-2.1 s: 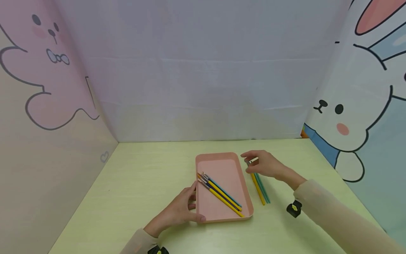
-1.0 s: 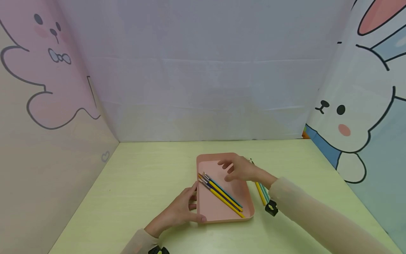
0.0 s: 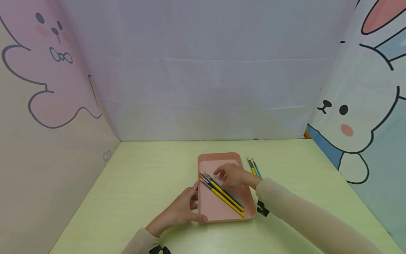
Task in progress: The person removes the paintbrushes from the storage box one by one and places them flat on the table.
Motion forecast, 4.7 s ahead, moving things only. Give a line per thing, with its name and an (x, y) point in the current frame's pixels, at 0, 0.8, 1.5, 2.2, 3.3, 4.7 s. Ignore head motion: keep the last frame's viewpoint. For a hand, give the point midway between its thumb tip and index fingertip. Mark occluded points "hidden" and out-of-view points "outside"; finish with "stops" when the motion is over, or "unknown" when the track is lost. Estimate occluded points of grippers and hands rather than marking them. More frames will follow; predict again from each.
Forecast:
thin teal paintbrush: (226, 190) (225, 189) (226, 187) (225, 183) (241, 167) (267, 176)
right hand: (218, 182) (219, 184) (219, 183) (218, 178) (238, 162) (262, 167)

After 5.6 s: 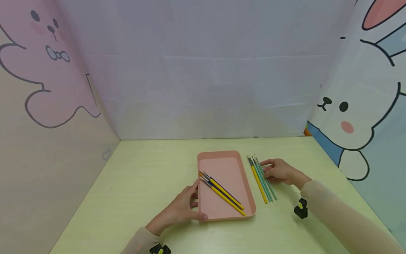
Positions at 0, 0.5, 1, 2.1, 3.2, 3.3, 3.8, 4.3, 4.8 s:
right hand: (261, 170) (261, 171) (261, 171) (262, 169) (235, 168) (231, 169) (221, 173) (218, 177) (218, 180)

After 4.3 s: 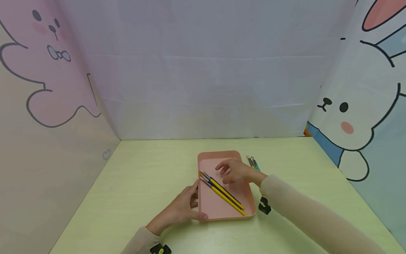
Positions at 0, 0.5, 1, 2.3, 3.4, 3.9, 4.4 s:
thin black paintbrush: (225, 189) (225, 189) (225, 189) (226, 185) (239, 168) (250, 166) (262, 165)
right hand: (219, 177) (218, 180) (217, 182) (219, 180) (233, 159) (245, 157) (258, 156)

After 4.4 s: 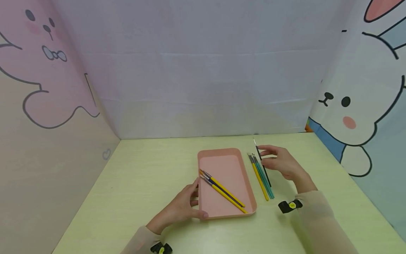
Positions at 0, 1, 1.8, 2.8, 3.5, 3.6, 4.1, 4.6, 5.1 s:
thin black paintbrush: (262, 162) (271, 164) (269, 169) (267, 172) (266, 175) stops
right hand: (258, 154) (267, 157) (265, 163) (264, 168) (263, 167) (263, 166) (259, 160) (251, 159) (242, 163)

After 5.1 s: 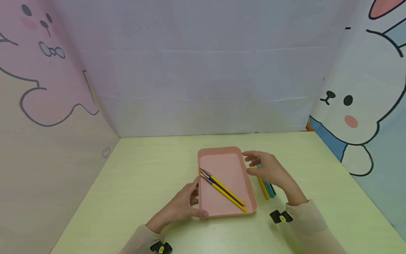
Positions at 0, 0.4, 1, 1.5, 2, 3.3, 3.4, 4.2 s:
yellow paintbrush with pale bristles: (225, 187) (225, 187) (225, 187) (225, 187) (224, 187) (225, 178) (226, 175) (240, 164)
right hand: (243, 162) (238, 167) (224, 173) (218, 177) (217, 180) (219, 173) (220, 170) (234, 156)

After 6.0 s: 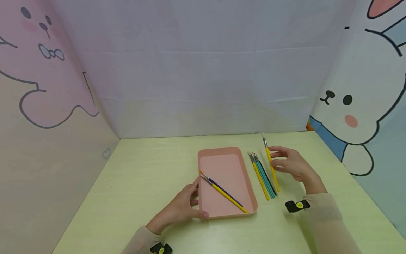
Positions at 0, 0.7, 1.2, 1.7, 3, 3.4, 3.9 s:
yellow paintbrush with pale bristles: (271, 163) (272, 167) (271, 169) (271, 172) (268, 174) stops
right hand: (268, 155) (269, 159) (268, 162) (268, 165) (266, 165) (265, 160) (259, 157)

